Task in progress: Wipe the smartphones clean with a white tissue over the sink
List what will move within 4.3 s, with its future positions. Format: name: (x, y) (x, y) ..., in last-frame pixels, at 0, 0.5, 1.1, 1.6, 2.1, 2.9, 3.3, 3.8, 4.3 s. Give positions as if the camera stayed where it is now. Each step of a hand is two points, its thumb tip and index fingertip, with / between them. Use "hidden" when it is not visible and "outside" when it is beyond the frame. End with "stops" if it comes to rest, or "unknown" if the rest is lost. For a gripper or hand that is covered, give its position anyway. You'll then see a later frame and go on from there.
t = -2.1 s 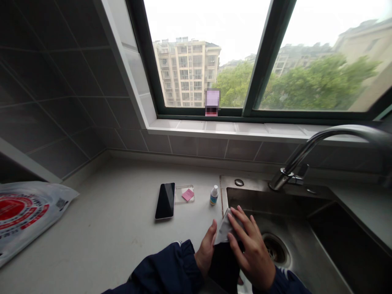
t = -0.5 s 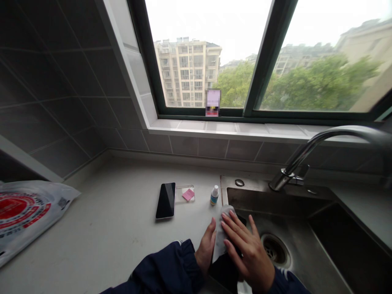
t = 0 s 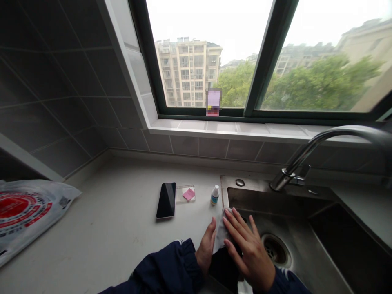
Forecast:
white tissue: (223, 233) (222, 234) (222, 233) (222, 233) (222, 233) (222, 233) (223, 244) (225, 236) (223, 234)
left hand: (217, 218)/(239, 217) (217, 218)/(238, 217) (217, 218)/(236, 217) (216, 217)/(235, 216) (217, 218)/(238, 219) (216, 217)/(237, 217) (216, 218)/(236, 228) (217, 218)/(240, 227) (217, 218)/(238, 222)
right hand: (229, 240)/(223, 219) (229, 241)/(223, 219) (229, 241)/(223, 219) (228, 240)/(223, 219) (228, 241)/(223, 219) (228, 241)/(223, 220) (229, 248)/(219, 230) (230, 242)/(222, 225) (228, 244)/(221, 223)

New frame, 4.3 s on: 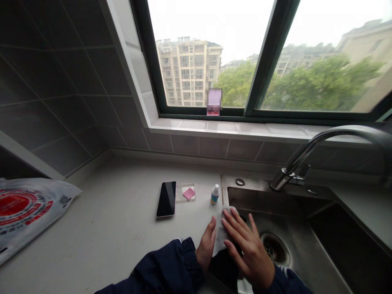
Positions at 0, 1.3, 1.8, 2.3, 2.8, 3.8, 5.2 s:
white smartphone with black screen: (225, 256) (226, 253) (226, 253) (226, 252) (226, 252) (224, 256) (216, 246)
white tissue: (223, 233) (224, 229) (223, 229) (223, 229) (223, 229) (222, 233) (222, 257)
left hand: (217, 217)/(238, 221) (217, 216)/(238, 217) (217, 216)/(240, 220) (216, 216)/(242, 221) (216, 216)/(241, 220) (213, 216)/(237, 220) (206, 215)/(228, 219)

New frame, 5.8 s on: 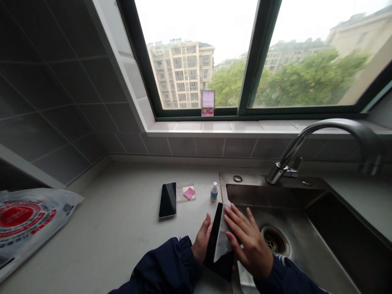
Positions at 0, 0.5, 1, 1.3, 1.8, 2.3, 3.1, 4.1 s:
white smartphone with black screen: (221, 243) (221, 244) (221, 238) (221, 243) (221, 243) (221, 245) (221, 249) (221, 235)
white tissue: (224, 236) (220, 238) (217, 244) (220, 236) (217, 244) (218, 236) (220, 232) (214, 257)
right hand: (231, 234)/(223, 217) (226, 239)/(219, 220) (222, 251)/(213, 229) (226, 238)/(220, 217) (223, 245)/(215, 223) (223, 243)/(217, 220) (227, 235)/(222, 214) (218, 262)/(207, 245)

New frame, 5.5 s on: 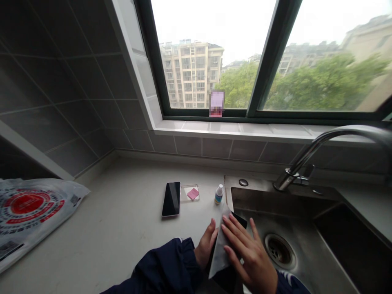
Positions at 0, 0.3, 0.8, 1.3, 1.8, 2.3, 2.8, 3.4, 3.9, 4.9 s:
white smartphone with black screen: (226, 251) (226, 256) (225, 254) (225, 254) (225, 251) (224, 241) (224, 237) (223, 249) (219, 236) (218, 238)
white tissue: (221, 243) (224, 236) (227, 238) (227, 238) (221, 245) (216, 256) (215, 260) (228, 244) (219, 256) (226, 257)
left hand: (215, 218)/(235, 225) (217, 223)/(237, 223) (217, 217)/(240, 223) (217, 218)/(240, 223) (215, 219)/(237, 225) (209, 211)/(229, 223) (207, 213)/(227, 231) (214, 216)/(236, 218) (206, 209)/(232, 221) (205, 209)/(232, 217)
right hand: (228, 248)/(221, 228) (231, 241)/(228, 218) (235, 237)/(231, 217) (235, 237)/(231, 216) (228, 251)/(221, 227) (223, 282)/(212, 259) (221, 280)/(210, 252) (235, 239)/(227, 221) (225, 267)/(216, 253) (230, 256)/(219, 244)

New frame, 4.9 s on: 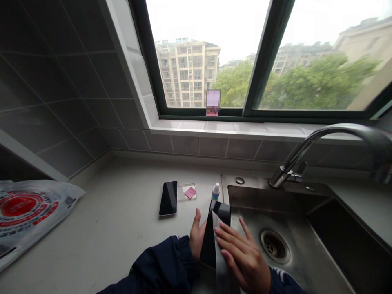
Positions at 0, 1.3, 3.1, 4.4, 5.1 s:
white tissue: (222, 253) (212, 252) (210, 247) (209, 242) (218, 236)
left hand: (201, 207)/(228, 214) (199, 209)/(228, 223) unknown
right hand: (226, 252)/(215, 241) (219, 271)/(210, 261) (218, 265)/(209, 260) (214, 264)/(206, 251) (224, 244)/(219, 222)

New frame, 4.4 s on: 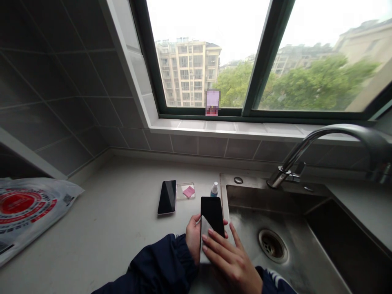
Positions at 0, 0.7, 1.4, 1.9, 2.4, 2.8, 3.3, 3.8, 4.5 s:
white smartphone with black screen: (213, 228) (215, 238) (219, 250) (214, 242) (209, 235) (209, 241) (214, 236) (212, 233) (222, 247)
white tissue: (206, 240) (215, 234) (221, 232) (219, 236) (208, 248) (216, 245) (223, 234) (215, 239) (217, 232)
right hand: (212, 262)/(203, 249) (221, 243)/(217, 221) (235, 229)/(231, 213) (228, 236)/(221, 219) (214, 263)/(208, 235) (224, 254)/(219, 227) (229, 242)/(222, 221) (219, 246)/(215, 222) (222, 241)/(219, 219)

